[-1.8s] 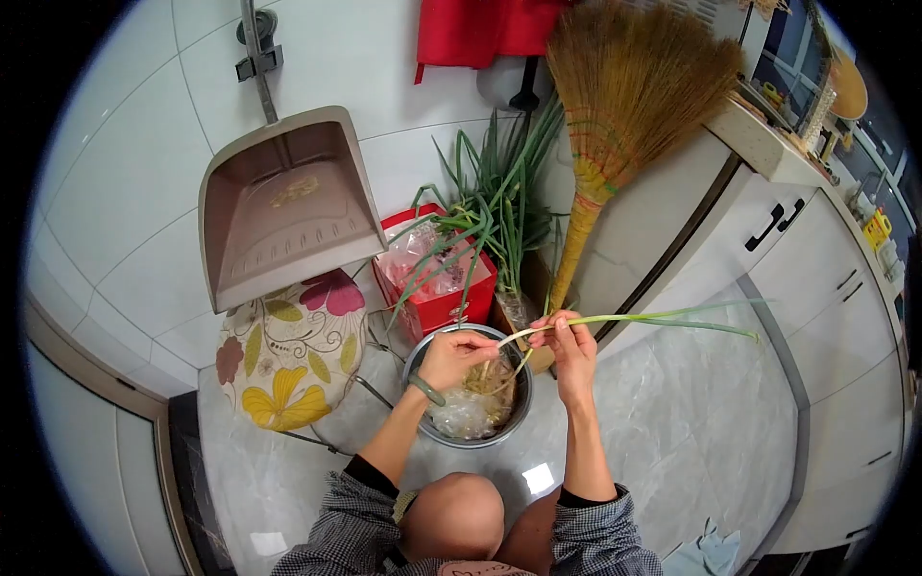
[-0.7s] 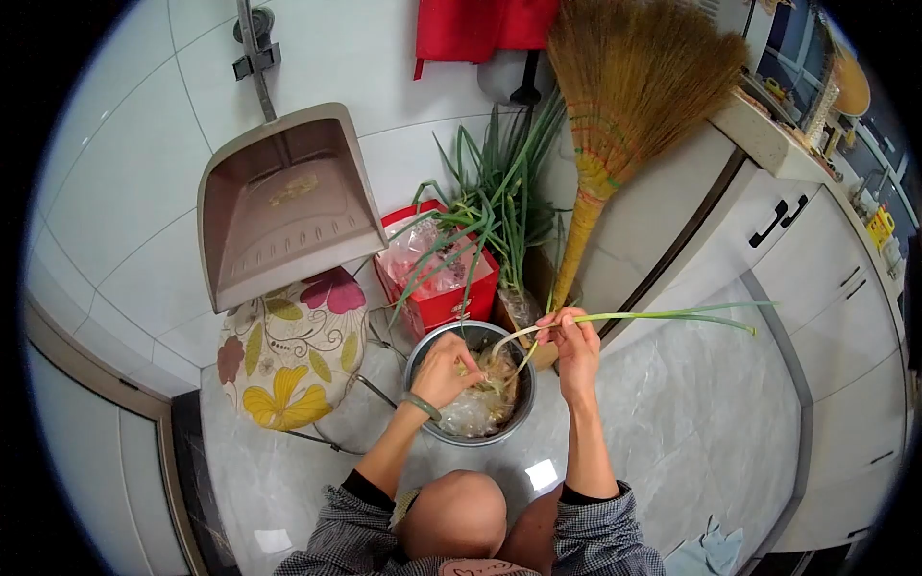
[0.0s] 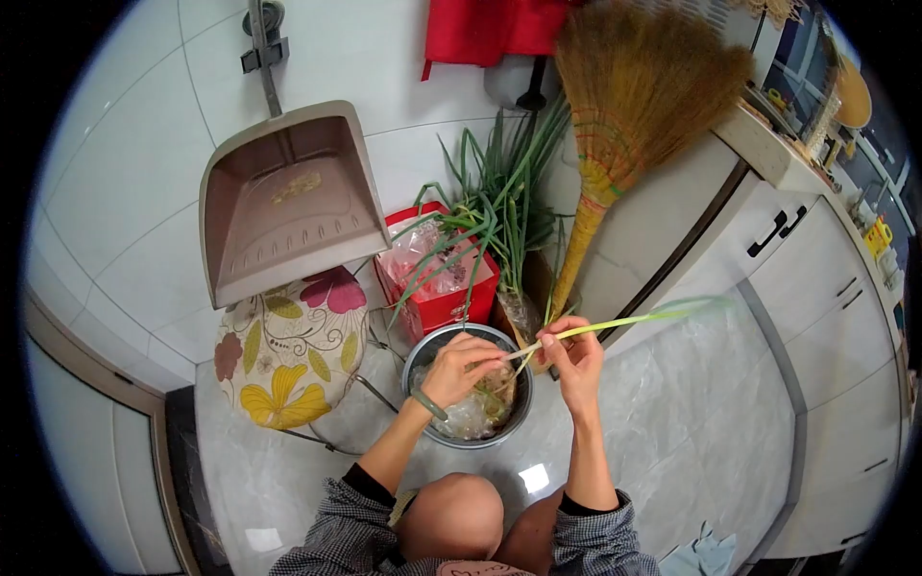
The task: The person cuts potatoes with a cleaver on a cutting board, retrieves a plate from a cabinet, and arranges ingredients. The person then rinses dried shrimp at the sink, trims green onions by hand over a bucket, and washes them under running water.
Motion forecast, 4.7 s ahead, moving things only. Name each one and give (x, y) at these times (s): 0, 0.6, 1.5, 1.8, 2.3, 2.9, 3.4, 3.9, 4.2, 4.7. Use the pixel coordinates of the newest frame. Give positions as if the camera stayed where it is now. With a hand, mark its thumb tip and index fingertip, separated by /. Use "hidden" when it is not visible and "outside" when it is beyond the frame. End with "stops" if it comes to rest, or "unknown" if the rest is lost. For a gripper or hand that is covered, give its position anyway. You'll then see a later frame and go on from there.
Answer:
long green onion: (598, 327) (604, 370) (611, 383) (608, 350) (495, 280) (356, 249) (339, 304) (350, 251) (425, 301) (476, 381)
left hand: (498, 362)/(500, 351) (497, 385)/(505, 374) (457, 374)/(456, 370) (453, 392)/(453, 381) (497, 354)/(502, 342) (465, 327)/(467, 314) (459, 354)/(461, 341) (448, 359)/(449, 343) (439, 402)/(443, 392) (415, 452)/(417, 444)
right hand: (552, 333)/(554, 330) (553, 382)/(562, 371) (547, 386)/(551, 385) (521, 383)/(527, 379) (495, 389)/(494, 374) (516, 380)/(508, 378) (503, 365)/(501, 380) (484, 380)/(485, 381) (510, 343)/(488, 318) (539, 317)/(506, 312)

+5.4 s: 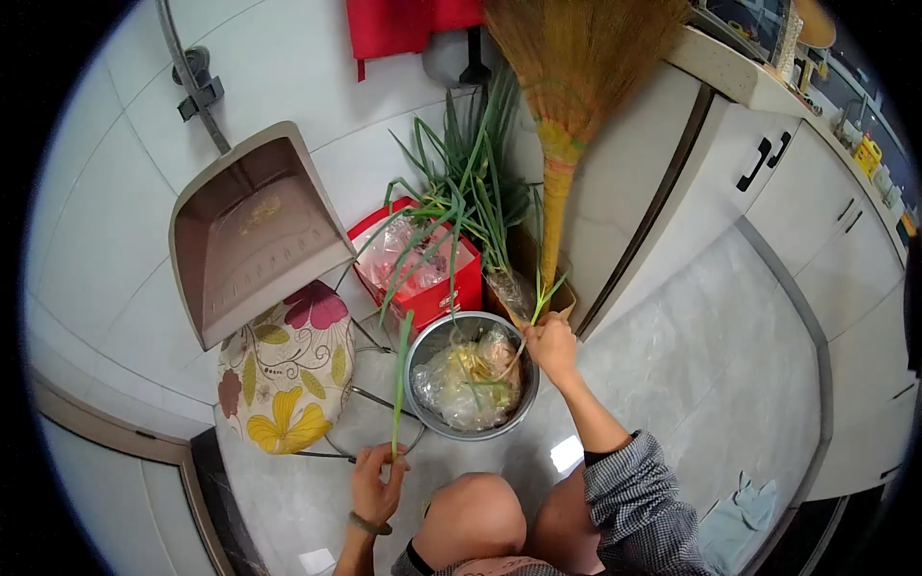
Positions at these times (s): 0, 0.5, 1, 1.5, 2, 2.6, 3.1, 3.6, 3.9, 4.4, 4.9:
long green onion: (399, 396) (452, 310) (443, 280) (444, 268) (452, 268) (429, 258) (483, 299) (457, 272) (410, 273) (386, 245) (317, 213)
thin green onion: (536, 314) (489, 318) (454, 314) (454, 307) (454, 305) (433, 303) (445, 315) (437, 315) (410, 304) (397, 299) (356, 255)
left hand: (400, 459)/(400, 453) (456, 352)/(453, 344) (455, 324)/(455, 327) (456, 315)/(452, 320) (459, 316)/(451, 319) (440, 314)/(437, 318) (469, 343)/(463, 340) (455, 331)/(452, 327) (425, 317)/(425, 314) (410, 310)/(409, 298) (374, 266)/(373, 254)
right hand: (521, 333)/(537, 330) (489, 347)/(495, 344) (478, 353)/(477, 345) (482, 348)/(480, 344) (486, 343)/(484, 340) (495, 350)/(496, 350) (486, 336)/(483, 325) (493, 330)/(484, 331) (492, 338)/(490, 344) (503, 360)/(500, 360) (500, 368)/(498, 361)

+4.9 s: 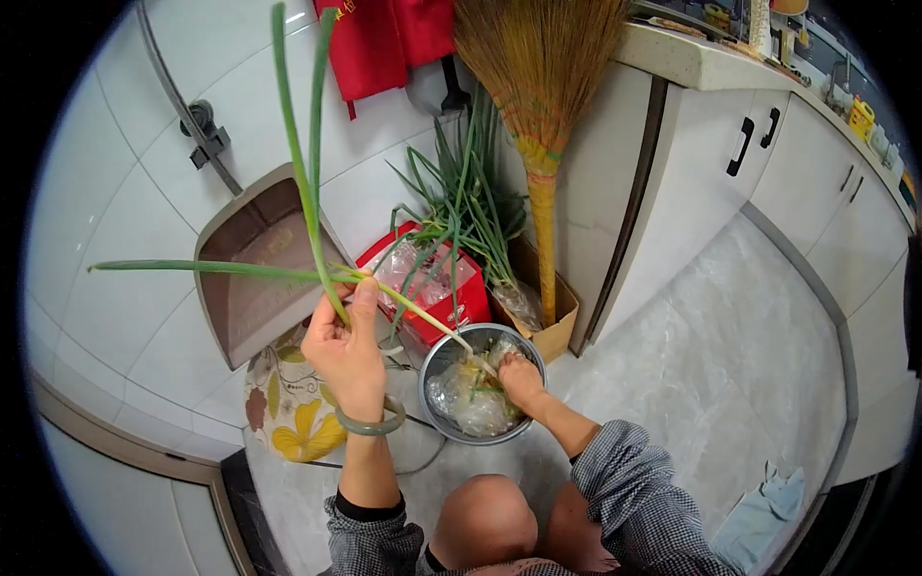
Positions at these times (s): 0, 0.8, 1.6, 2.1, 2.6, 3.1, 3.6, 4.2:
long green onion: (316, 245) (314, 232) (297, 250) (376, 262) (487, 377) (427, 377) (403, 309) (447, 265)
thin green onion: (353, 276) (350, 261) (335, 275) (364, 292) (482, 344) (419, 359) (426, 329) (453, 258)
left hand: (364, 284)/(365, 275) (365, 267)/(364, 255) (348, 281)/(346, 269) (388, 303)/(391, 301) (449, 414)/(460, 407) (416, 416)/(428, 412) (414, 355)/(425, 338) (441, 310)/(458, 310)
right hand: (509, 375)/(507, 368) (484, 352)/(474, 331) (474, 360)/(462, 362) (484, 374)/(477, 378) (508, 314)/(479, 304) (501, 354)/(501, 350) (441, 389)/(436, 394) (454, 331)/(451, 324)

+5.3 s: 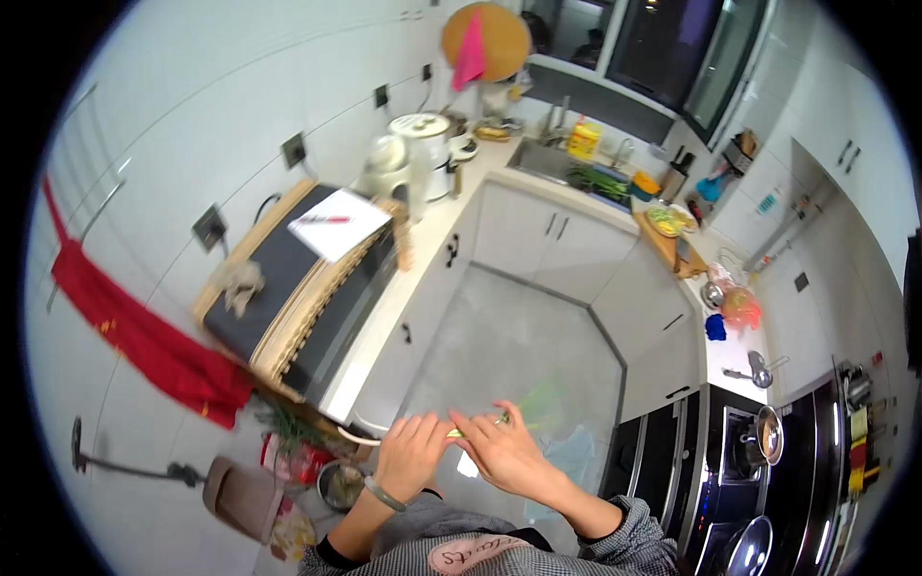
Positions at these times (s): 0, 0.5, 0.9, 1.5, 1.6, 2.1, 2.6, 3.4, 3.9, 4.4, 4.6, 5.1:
long green onion: (452, 432) (532, 241) (584, 157) hidden hidden hidden hidden hidden hidden hidden hidden hidden
thin green onion: (452, 432) (532, 241) (584, 157) hidden hidden hidden hidden hidden hidden hidden hidden hidden
left hand: (449, 441)/(442, 431) (531, 242)/(529, 240) (582, 155)/(582, 157) (561, 135)/(562, 137) (553, 140)/(552, 141) (548, 148)/(550, 146) (550, 147)/(550, 142) (550, 147)/(551, 149) (547, 152)/(547, 154) (548, 143)/(551, 146) (546, 144)/(549, 145) (544, 135)/(546, 136)
right hand: (470, 442)/(458, 414) (541, 254)/(542, 248) (586, 161)/(587, 162) (572, 138)/(570, 140) (569, 144)/(565, 143) (557, 148)/(554, 148) (553, 150)/(553, 147) (555, 152)/(554, 155) (564, 169)/(561, 171) (558, 162)/(556, 161) (555, 162)/(555, 162) (562, 153)/(558, 156)

